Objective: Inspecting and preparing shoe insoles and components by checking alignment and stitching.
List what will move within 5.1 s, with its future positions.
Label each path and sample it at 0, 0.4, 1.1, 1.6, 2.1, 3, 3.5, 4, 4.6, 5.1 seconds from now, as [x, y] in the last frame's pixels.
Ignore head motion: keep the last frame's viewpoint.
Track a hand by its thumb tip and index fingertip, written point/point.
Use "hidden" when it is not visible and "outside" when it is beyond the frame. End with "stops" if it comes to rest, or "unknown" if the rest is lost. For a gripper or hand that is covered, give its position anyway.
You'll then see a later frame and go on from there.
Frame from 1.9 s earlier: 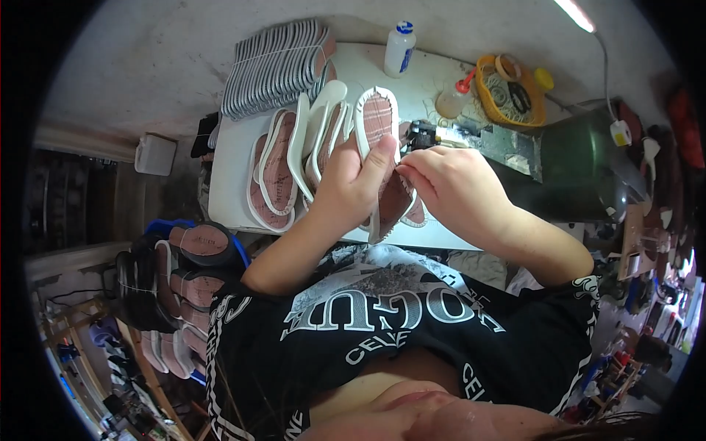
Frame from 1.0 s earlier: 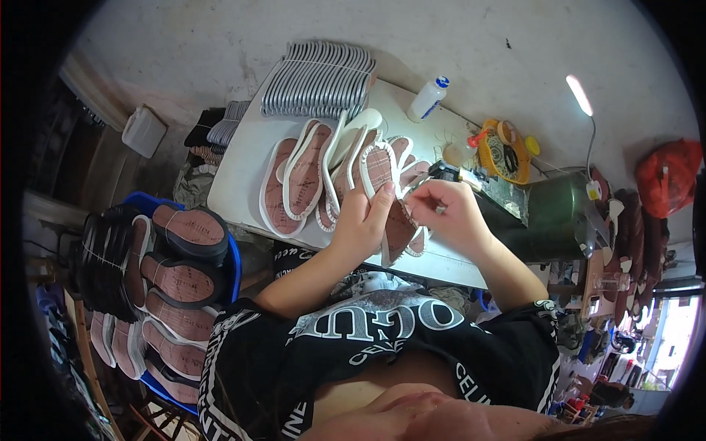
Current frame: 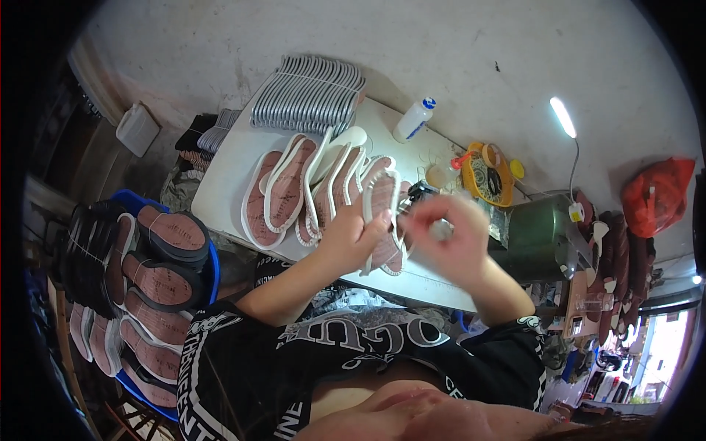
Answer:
pink insole with folded white edging: [383, 215] [396, 225] [376, 218] [358, 222] [320, 243] [312, 212] [331, 230] [337, 239] [340, 235] [339, 227]
white glue bottle with blue cap: [414, 120] [414, 120] [414, 120] [414, 120] [414, 120] [390, 115] [346, 147] [359, 137] [359, 136] [361, 143]
left hand: [386, 216]/[390, 193] [396, 236]/[391, 206] [379, 220]/[385, 182] [372, 215]/[376, 180] [339, 228]/[345, 199] [306, 190]/[295, 162] [330, 211]/[315, 170] [336, 217]/[321, 175] [338, 210]/[322, 173] [340, 203]/[329, 170]
right hand: [406, 228]/[416, 218] [419, 206]/[422, 202] [401, 192]/[404, 179] [396, 186]/[398, 181] [367, 193]/[371, 189] [390, 125]/[395, 100] [362, 167]/[335, 131] [367, 169]/[335, 137] [369, 166]/[341, 131] [365, 165]/[351, 129]

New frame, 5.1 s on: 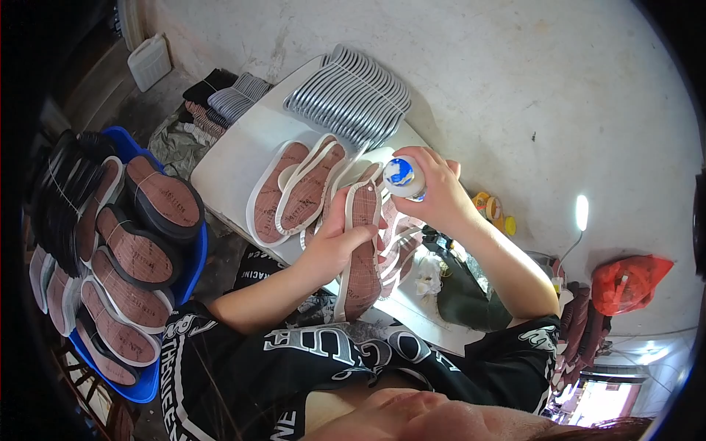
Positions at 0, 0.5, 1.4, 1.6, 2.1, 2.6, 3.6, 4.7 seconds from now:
pink insole with folded white edging: [361, 251] [345, 242] [373, 274] [378, 289] [380, 295] [387, 294] [378, 278] [389, 210]
white glue bottle with blue cap: [408, 176] [441, 160] [438, 153] stops
left hand: [371, 229]/[364, 189] [359, 212]/[357, 181] [383, 253]/[385, 208] [393, 271]/[393, 225] [406, 285]/[412, 245] [416, 299]/[425, 261] [419, 287]/[417, 276] [441, 225]/[428, 220]
right hand: [402, 197]/[402, 158] [442, 169]/[453, 156] [405, 262]/[412, 233] [412, 274]/[422, 249] [421, 292]/[436, 273] [422, 306]/[441, 285] [452, 287]/[432, 283] [447, 236]/[427, 240]

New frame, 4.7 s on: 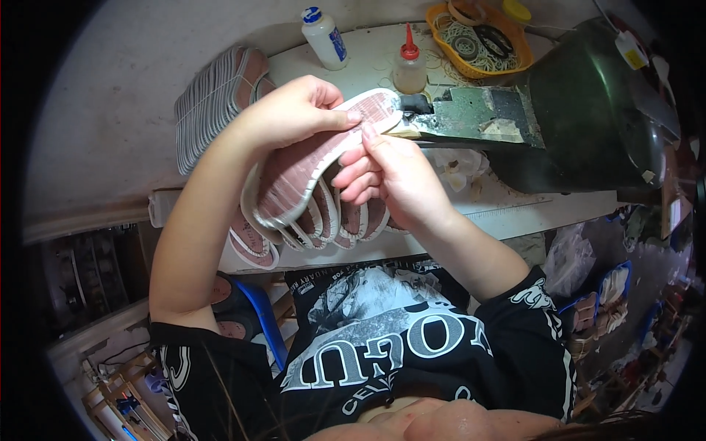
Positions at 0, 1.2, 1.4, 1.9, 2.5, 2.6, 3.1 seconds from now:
pink insole with folded white edging: [314, 157] [310, 177] stops
pink insole with wide white border: [252, 243] [252, 243] [252, 243] [201, 252] [290, 242] [297, 257] [315, 212]
left hand: [359, 121]/[345, 130] [225, 156]/[222, 148] [228, 217]/[228, 218] [196, 231]/[197, 236] [293, 220]/[297, 192] [299, 219]/[311, 190] [343, 212]/[321, 182]
right hand: [373, 128]/[348, 161] [385, 226]/[388, 202] [397, 216]/[390, 206] [388, 194]/[375, 234] [331, 271]/[320, 256] [349, 249]/[322, 253] [346, 241]/[347, 241]

